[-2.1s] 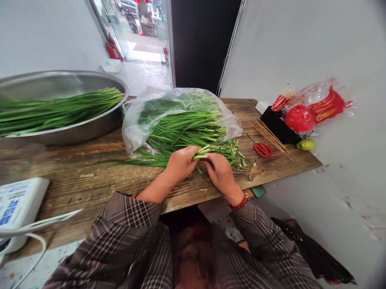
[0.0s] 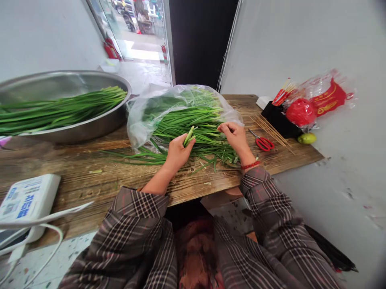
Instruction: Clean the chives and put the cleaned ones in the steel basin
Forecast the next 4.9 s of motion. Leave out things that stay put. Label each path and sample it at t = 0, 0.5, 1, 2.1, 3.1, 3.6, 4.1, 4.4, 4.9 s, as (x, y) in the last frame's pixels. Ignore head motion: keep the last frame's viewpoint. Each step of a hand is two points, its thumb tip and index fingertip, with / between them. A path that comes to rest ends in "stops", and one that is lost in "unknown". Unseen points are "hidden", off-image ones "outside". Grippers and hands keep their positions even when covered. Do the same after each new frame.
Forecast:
small bunch of green chives: (188, 138) (188, 139) (195, 146) (179, 133) (184, 137) (193, 144) stops
left hand: (194, 139)/(190, 147) (194, 139)/(192, 146) (196, 148)/(194, 151) (184, 134)/(183, 139) (188, 136)/(189, 140) (197, 145)/(195, 150) (200, 148)/(198, 151) (200, 148)/(200, 151) (199, 147)/(196, 151)
right hand: (222, 126)/(219, 132) (215, 139)/(215, 141) (215, 136)/(211, 137) (209, 144)/(207, 133) (211, 140)/(208, 140) (216, 134)/(212, 136) (211, 139)/(210, 143) (209, 140)/(207, 140) (207, 143)/(206, 142)

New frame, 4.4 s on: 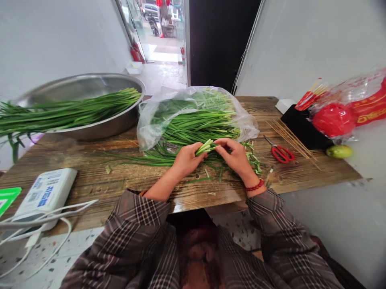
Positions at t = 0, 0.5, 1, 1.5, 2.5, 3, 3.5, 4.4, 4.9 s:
small bunch of green chives: (202, 149) (202, 148) (203, 149) (199, 147) (203, 151) (206, 150) (203, 148) (189, 138) (189, 140)
left hand: (207, 153)/(206, 156) (206, 152)/(203, 156) (206, 153)/(201, 157) (203, 149)/(200, 154) (206, 154)/(203, 159) (207, 153)/(204, 157) (205, 152)/(201, 158) (194, 139)/(193, 143) (195, 140)/(195, 143)
right hand: (217, 146)/(215, 145) (214, 149)/(213, 147) (213, 153)/(212, 144) (213, 154)/(216, 152) (215, 151)/(214, 154) (228, 138)/(226, 143) (214, 148)/(215, 151) (223, 143)/(223, 145) (226, 141)/(225, 143)

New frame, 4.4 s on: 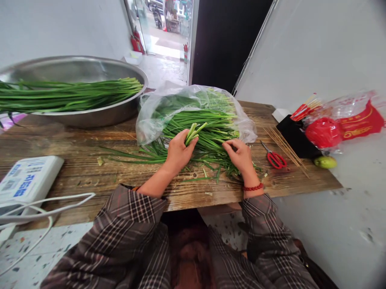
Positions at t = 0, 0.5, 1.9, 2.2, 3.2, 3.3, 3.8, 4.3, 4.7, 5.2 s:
small bunch of green chives: (191, 136) (191, 138) (180, 131) (193, 140) (200, 146) (200, 147) (197, 143) (200, 145) (189, 137) (201, 146)
left hand: (196, 137)/(194, 142) (197, 138)/(197, 141) (189, 132)/(188, 134) (197, 139)/(197, 143) (204, 147)/(205, 145) (203, 149)/(202, 150) (202, 145)/(197, 152) (199, 146)/(201, 144) (195, 137)/(195, 138) (203, 149)/(201, 149)
right hand: (224, 145)/(223, 147) (227, 142)/(226, 144) (218, 149)/(215, 150) (249, 134)/(236, 133) (212, 144)/(208, 144) (212, 144)/(209, 144) (230, 133)/(223, 140) (231, 133)/(226, 137) (215, 152)/(216, 152) (224, 137)/(215, 141)

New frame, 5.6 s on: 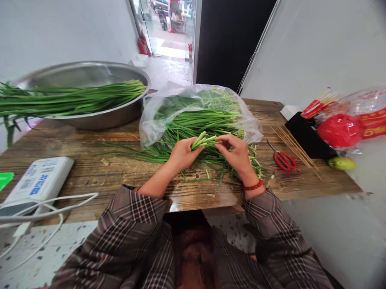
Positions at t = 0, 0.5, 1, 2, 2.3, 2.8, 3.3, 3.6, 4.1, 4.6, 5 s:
small bunch of green chives: (198, 143) (191, 136) (185, 135) (194, 140) (195, 141) (203, 147) (194, 137) (194, 137) (192, 135) (193, 135) (186, 130)
left hand: (204, 146)/(198, 152) (198, 138)/(194, 142) (196, 133)/(191, 138) (199, 144)/(192, 149) (200, 145)/(197, 149) (202, 151)/(202, 152) (197, 142)/(195, 141) (200, 140)/(195, 144) (197, 137)/(193, 142) (197, 138)/(194, 142) (191, 132)/(190, 136)
right hand: (216, 145)/(215, 142) (228, 137)/(223, 143) (208, 161)/(209, 161) (227, 138)/(223, 136) (224, 142)/(221, 141) (220, 142)/(218, 145) (231, 140)/(228, 136) (221, 163)/(221, 162) (241, 149)/(237, 141) (218, 161)/(217, 162) (230, 148)/(227, 149)

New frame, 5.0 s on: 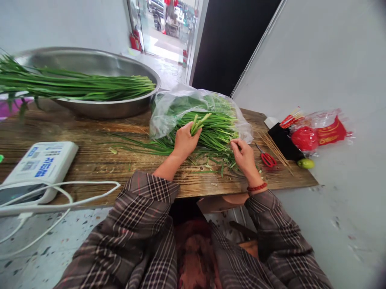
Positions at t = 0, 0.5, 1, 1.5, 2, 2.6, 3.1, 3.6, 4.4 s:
small bunch of green chives: (195, 126) (192, 124) (197, 126) (208, 139) (204, 137) (194, 129) (205, 138) (206, 142) (203, 136)
left hand: (200, 129)/(198, 132) (196, 125)/(194, 129) (199, 129)/(198, 130) (209, 143)/(209, 142) (206, 141)/(203, 142) (201, 129)/(199, 130) (209, 141)/(206, 145) (206, 145)/(205, 148) (205, 141)/(203, 145)
right hand: (231, 144)/(227, 146) (224, 148)/(221, 150) (223, 142)/(222, 142) (222, 147)/(221, 140) (225, 146)/(224, 139) (223, 133)/(220, 134) (218, 136)/(217, 137) (213, 144)/(215, 136) (224, 139)/(224, 138)

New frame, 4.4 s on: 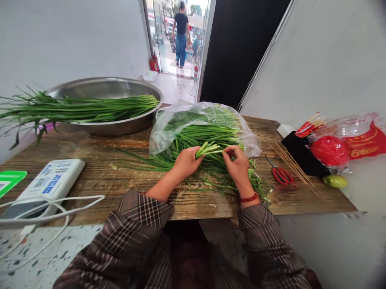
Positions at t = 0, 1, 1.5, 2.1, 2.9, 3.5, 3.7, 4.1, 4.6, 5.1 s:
small bunch of green chives: (202, 151) (204, 155) (204, 155) (195, 147) (199, 150) (200, 151) (195, 147) (192, 145) (210, 158) (194, 145)
left hand: (204, 156)/(202, 160) (206, 159)/(204, 161) (206, 158)/(204, 160) (201, 149)/(200, 149) (204, 153)/(205, 153) (204, 154)/(202, 157) (200, 149)/(199, 151) (199, 147)/(197, 148) (209, 161)/(214, 157) (199, 146)/(198, 147)
right hand: (225, 153)/(225, 153) (229, 148)/(225, 150) (222, 153)/(219, 152) (221, 160)/(223, 162) (221, 158)/(217, 157) (225, 152)/(224, 153) (238, 149)/(234, 158) (221, 158)/(221, 151) (223, 155)/(219, 148) (226, 156)/(224, 160)

